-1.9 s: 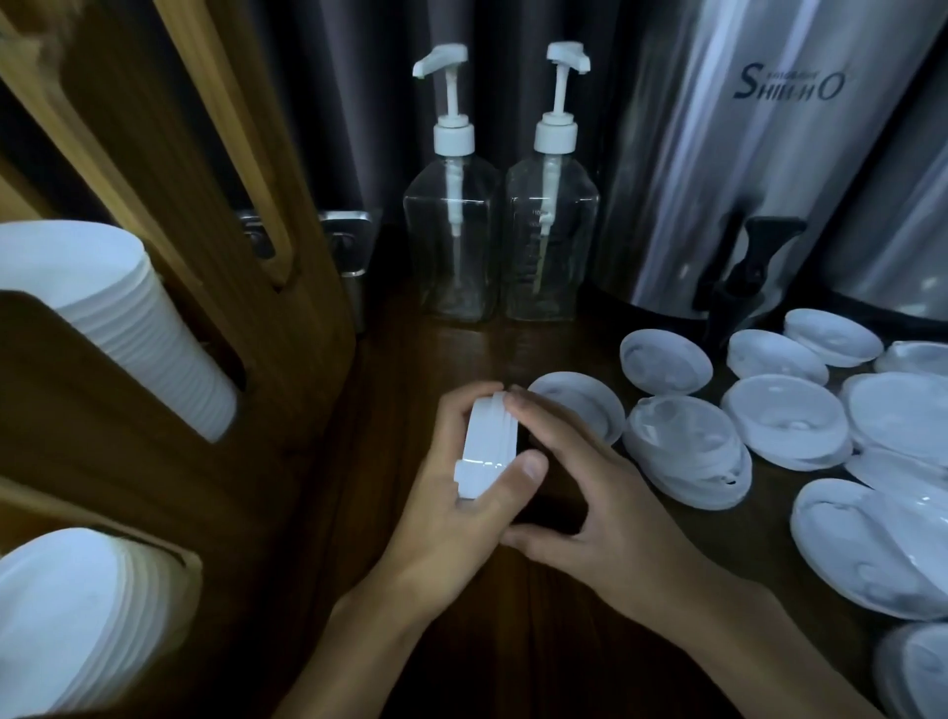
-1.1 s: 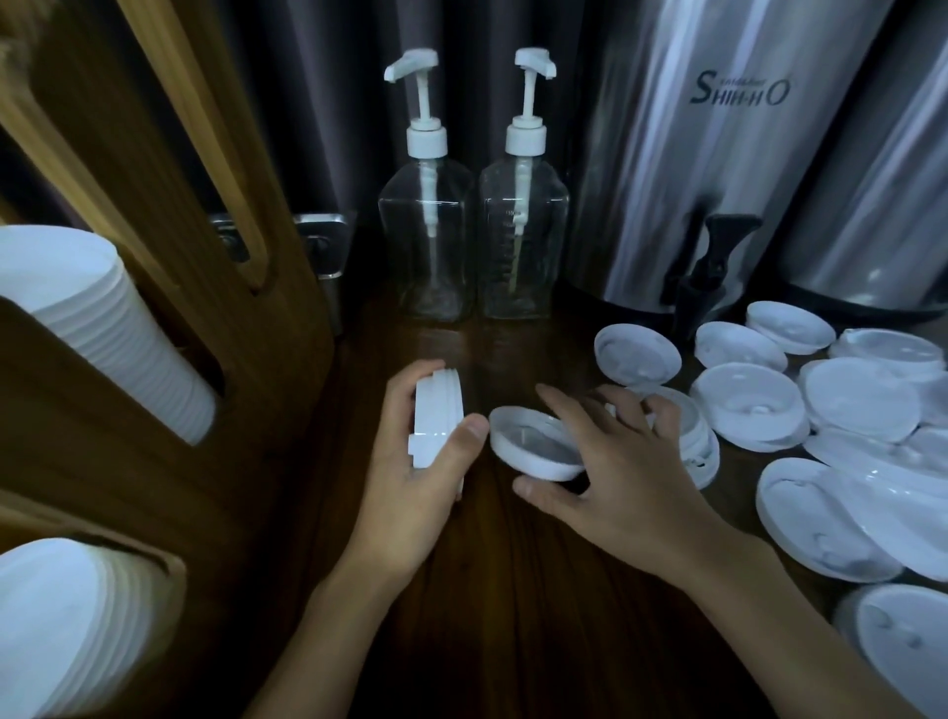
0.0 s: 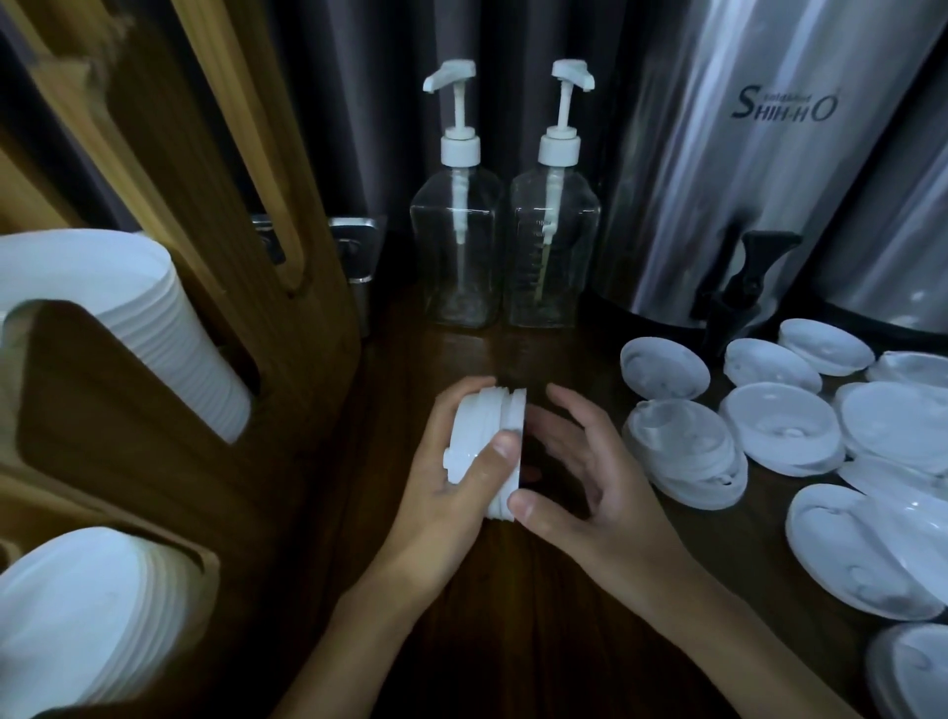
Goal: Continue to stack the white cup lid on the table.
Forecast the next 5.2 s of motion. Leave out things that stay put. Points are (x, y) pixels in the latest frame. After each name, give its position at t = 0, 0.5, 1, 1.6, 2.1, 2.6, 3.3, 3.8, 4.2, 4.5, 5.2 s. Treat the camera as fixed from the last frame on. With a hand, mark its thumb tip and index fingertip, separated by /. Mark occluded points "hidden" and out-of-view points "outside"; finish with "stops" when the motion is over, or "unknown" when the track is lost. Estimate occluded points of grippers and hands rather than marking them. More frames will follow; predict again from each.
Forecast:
stack of white cup lids: (478, 437) (490, 442) (488, 442) (503, 444) (536, 428) (520, 417) (499, 417) (521, 425) (532, 430) stops
white cup lid: (681, 437) (681, 437) (681, 437) (681, 437) (677, 429) (632, 391) (554, 411) (559, 422) hidden hidden hidden
left hand: (513, 435)/(506, 376) (530, 451)/(517, 384) (529, 447)/(510, 386) (546, 455)/(524, 385) (583, 436)/(548, 368) (558, 419)/(534, 365) (525, 402)/(515, 362) (557, 421)/(545, 368) (566, 418)/(551, 375) (558, 423)/(551, 374) (575, 444)/(552, 376)
right hand: (506, 510)/(541, 388) (498, 535)/(521, 394) (496, 539)/(508, 407) (514, 533)/(524, 398) (633, 448)/(662, 380) (581, 439)/(634, 337) (535, 472)/(529, 441) (536, 485)/(548, 384) (537, 496)/(556, 384) (534, 516)/(557, 376) (567, 502)/(573, 386)

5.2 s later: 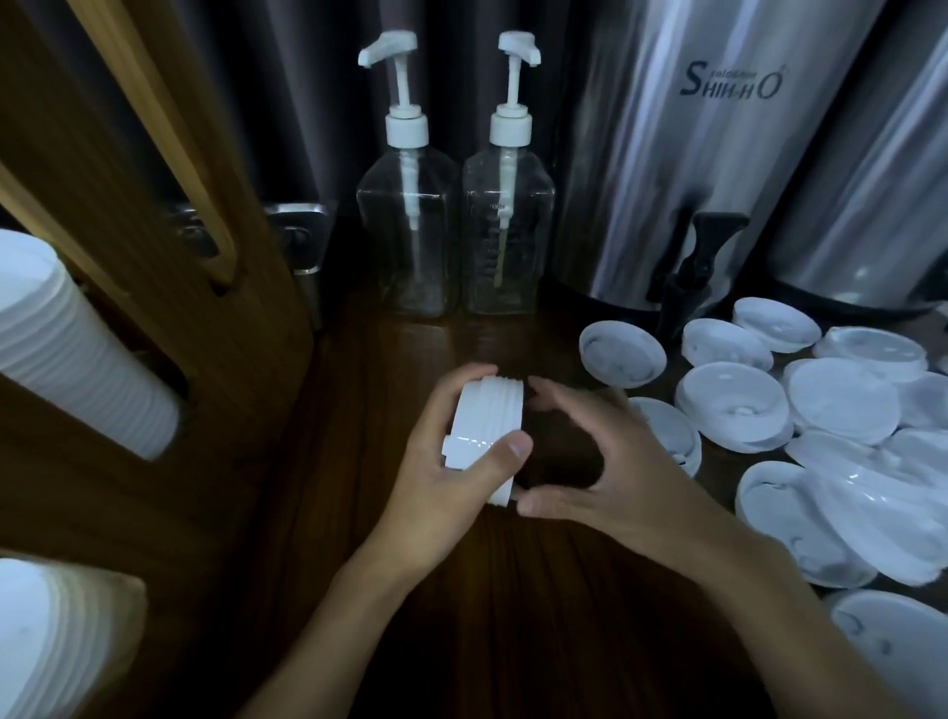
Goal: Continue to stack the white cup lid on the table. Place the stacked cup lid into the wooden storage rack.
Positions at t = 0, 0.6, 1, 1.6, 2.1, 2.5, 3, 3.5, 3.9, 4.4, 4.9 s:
stack of white cup lids: (484, 427) (488, 426) (484, 424) (442, 409) (469, 417) (475, 420) (448, 398) hidden hidden outside outside
white cup lid: (670, 434) (609, 447) (583, 406) (511, 405) (504, 422) hidden hidden hidden hidden hidden hidden
left hand: (525, 438)/(502, 368) (525, 436)/(497, 366) (520, 432)/(491, 365) (479, 398)/(445, 349) (504, 422)/(478, 361) (519, 434)/(488, 363) (508, 414)/(445, 335) unknown
right hand: (519, 496)/(526, 376) (573, 481)/(588, 380) (539, 445)/(569, 347) (521, 454)/(514, 435) (495, 464)/(506, 378) (488, 486)/(507, 368) (481, 465)/(486, 354) (314, 311)/(327, 175) unknown

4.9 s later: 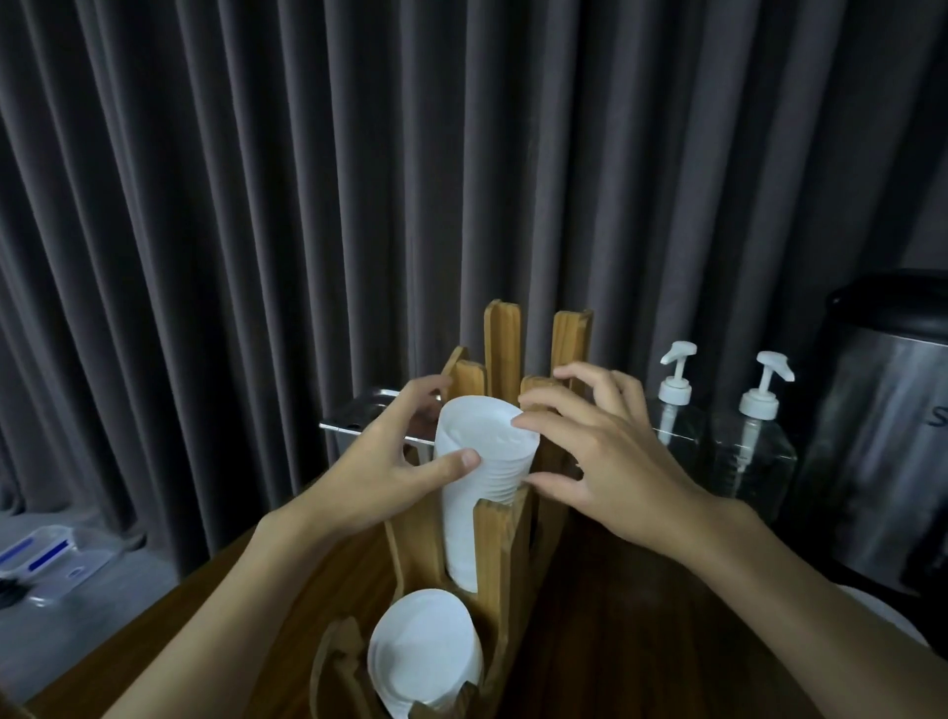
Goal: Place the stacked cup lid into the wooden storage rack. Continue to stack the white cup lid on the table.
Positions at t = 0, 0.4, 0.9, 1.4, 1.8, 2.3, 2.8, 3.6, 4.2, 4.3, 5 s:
stack of white cup lids: (487, 443) (489, 446) (489, 446) (509, 456) hidden hidden hidden hidden hidden hidden hidden
white cup lid: (884, 611) (884, 611) (884, 611) (884, 611) (884, 611) (872, 630) (834, 641) outside outside outside outside
left hand: (480, 450)/(456, 378) (476, 454)/(461, 402) (485, 452)/(457, 383) (789, 480)/(765, 419) (873, 658)/(840, 585) (903, 688)/(857, 586) (886, 704)/(819, 584) outside/(832, 677) outside/(901, 708) outside/(907, 718) outside
right hand: (523, 474)/(517, 422) (523, 463)/(534, 426) (528, 456)/(542, 417) (723, 553)/(722, 535) outside outside (940, 683)/outside outside/(899, 708) outside/(918, 678) outside/(913, 678) outside

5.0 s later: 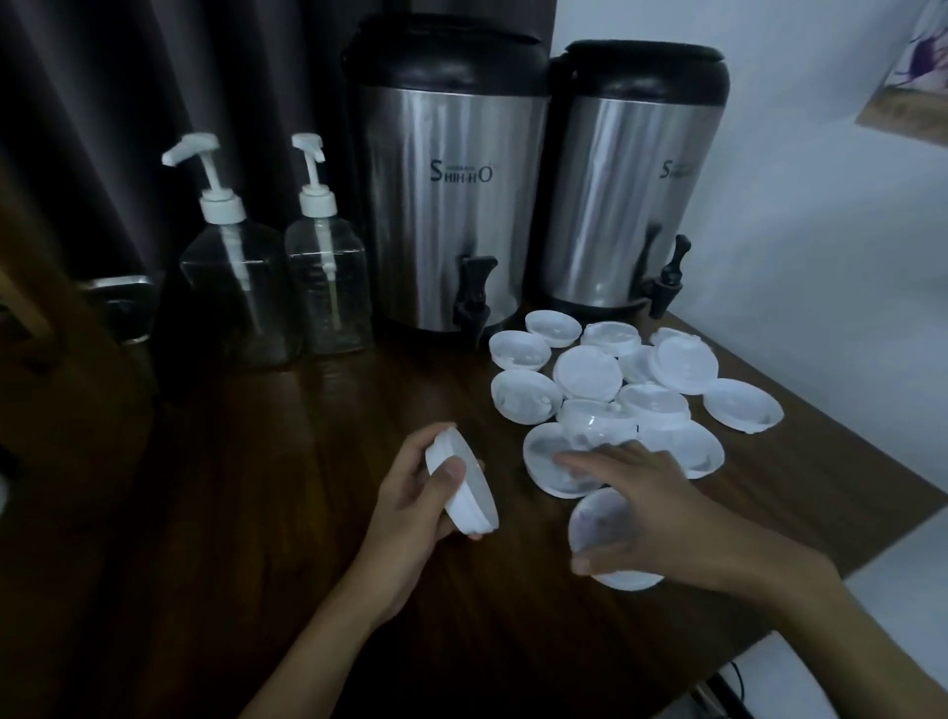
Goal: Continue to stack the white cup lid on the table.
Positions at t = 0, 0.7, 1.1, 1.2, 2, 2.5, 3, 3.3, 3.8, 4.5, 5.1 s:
white cup lid: (461, 480) (479, 470) (484, 482) (474, 478) (462, 461) (477, 475) (480, 477) (488, 482) (512, 491) (506, 486) (487, 473)
white cup lid: (612, 537) (572, 455) (510, 434) (502, 438) (490, 460) hidden hidden hidden hidden hidden hidden
white cup lid: (690, 518) (690, 518) (690, 518) (690, 518) (690, 518) (690, 518) (690, 518) (690, 518) (667, 529) (612, 486) (521, 453)
left hand: (467, 451)/(462, 423) (475, 440)/(466, 417) (462, 436)/(477, 416) (456, 428)/(475, 412) (468, 440)/(472, 403) (487, 453)/(484, 405) (497, 458)/(483, 438) (510, 471)/(490, 435) (526, 483)/(515, 432) (513, 473)/(507, 430) (476, 440)/(485, 413)
right hand: (567, 575)/(543, 464) (563, 507)/(574, 397) (501, 461)/(540, 392) (492, 465)/(516, 398) (481, 487)/(478, 419) (495, 530)/(474, 423) (491, 521)/(478, 421) (497, 537)/(485, 428) (638, 574)/(656, 483) (579, 526)/(606, 429) (514, 485)/(545, 442)

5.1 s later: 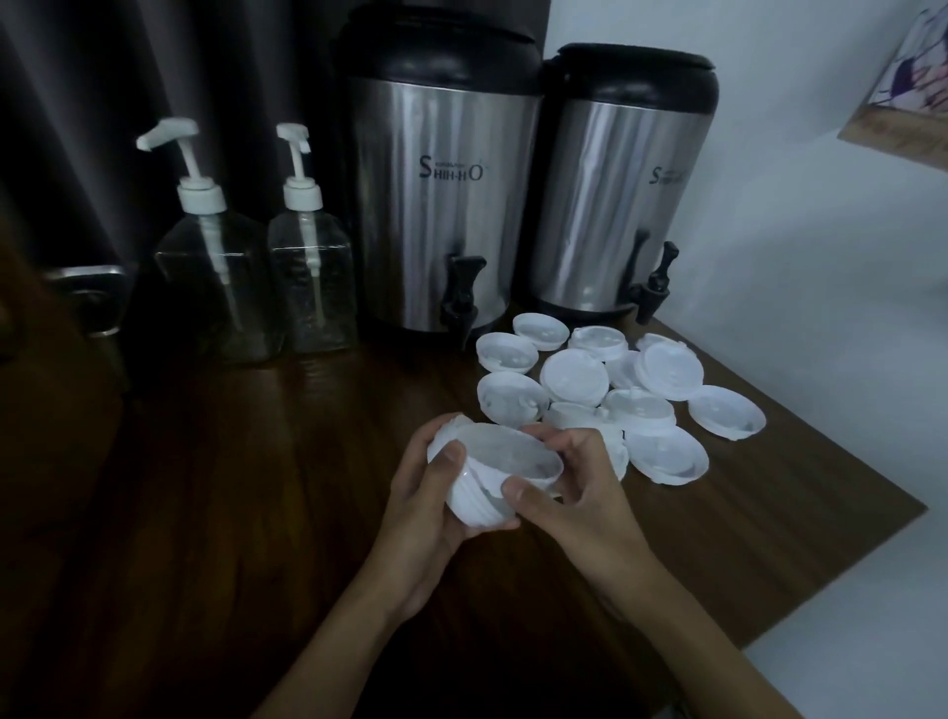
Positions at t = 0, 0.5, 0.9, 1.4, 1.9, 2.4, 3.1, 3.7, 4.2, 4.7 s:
white cup lid: (471, 477) (473, 474) (477, 480) (477, 482) (477, 483) (454, 467) (441, 463) (439, 462) (449, 468) (449, 472)
white cup lid: (530, 465) (530, 465) (530, 465) (530, 465) (530, 465) (530, 465) (518, 492) (518, 457) (471, 459) hidden
left hand: (461, 443)/(471, 415) (474, 450)/(477, 413) (480, 458)/(484, 421) (494, 465)/(488, 423) (496, 469)/(486, 422) (481, 467)/(461, 412) (467, 458)/(449, 410) (465, 452)/(448, 406) (466, 451)/(459, 410) (465, 456)/(460, 415)
right hand: (499, 490)/(532, 446) (500, 493)/(488, 472) (500, 511)/(492, 439) (496, 550)/(499, 417) (485, 543)/(485, 423) (518, 531)/(515, 452) (500, 537)/(508, 444) (507, 501)/(523, 416) (472, 502)/(490, 419) (462, 512)/(470, 414)

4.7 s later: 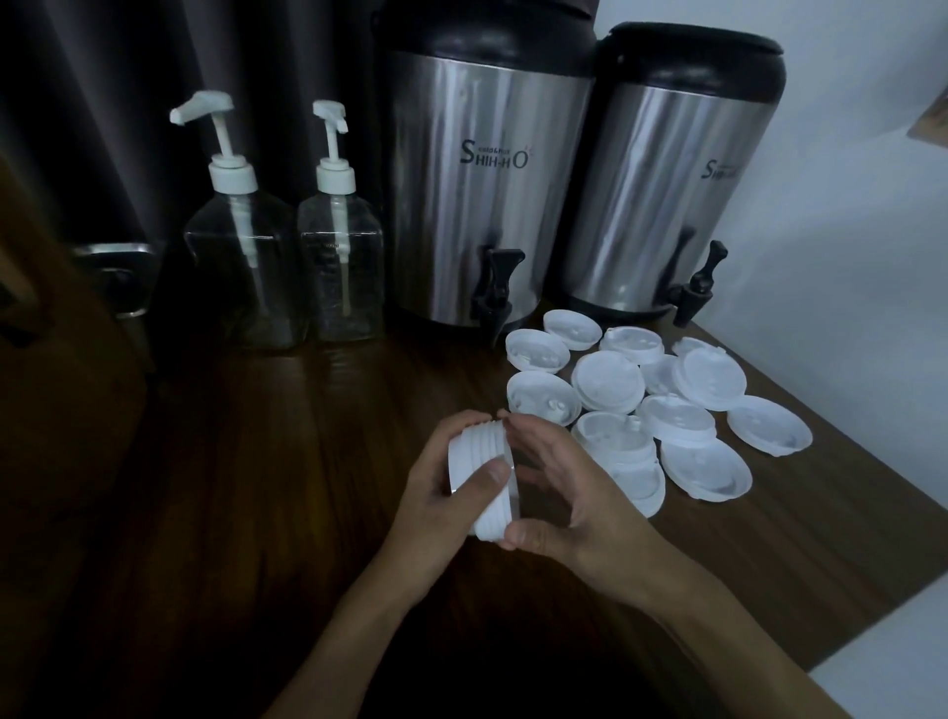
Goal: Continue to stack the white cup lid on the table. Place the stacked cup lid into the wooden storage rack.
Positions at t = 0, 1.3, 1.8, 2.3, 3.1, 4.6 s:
white cup lid: (483, 479) (447, 455) (445, 454) (444, 456) (449, 461) hidden
white cup lid: (544, 397) (513, 456) (511, 460) (492, 445) (476, 457) hidden
left hand: (503, 465)/(496, 418) (487, 456)/(455, 397) (484, 451)/(454, 395) (479, 448)/(457, 395) (484, 460)/(467, 403) unknown
right hand: (495, 522)/(505, 418) (497, 480)/(509, 404) (494, 500)/(498, 409) (491, 476)/(513, 390) (462, 501)/(474, 402) outside

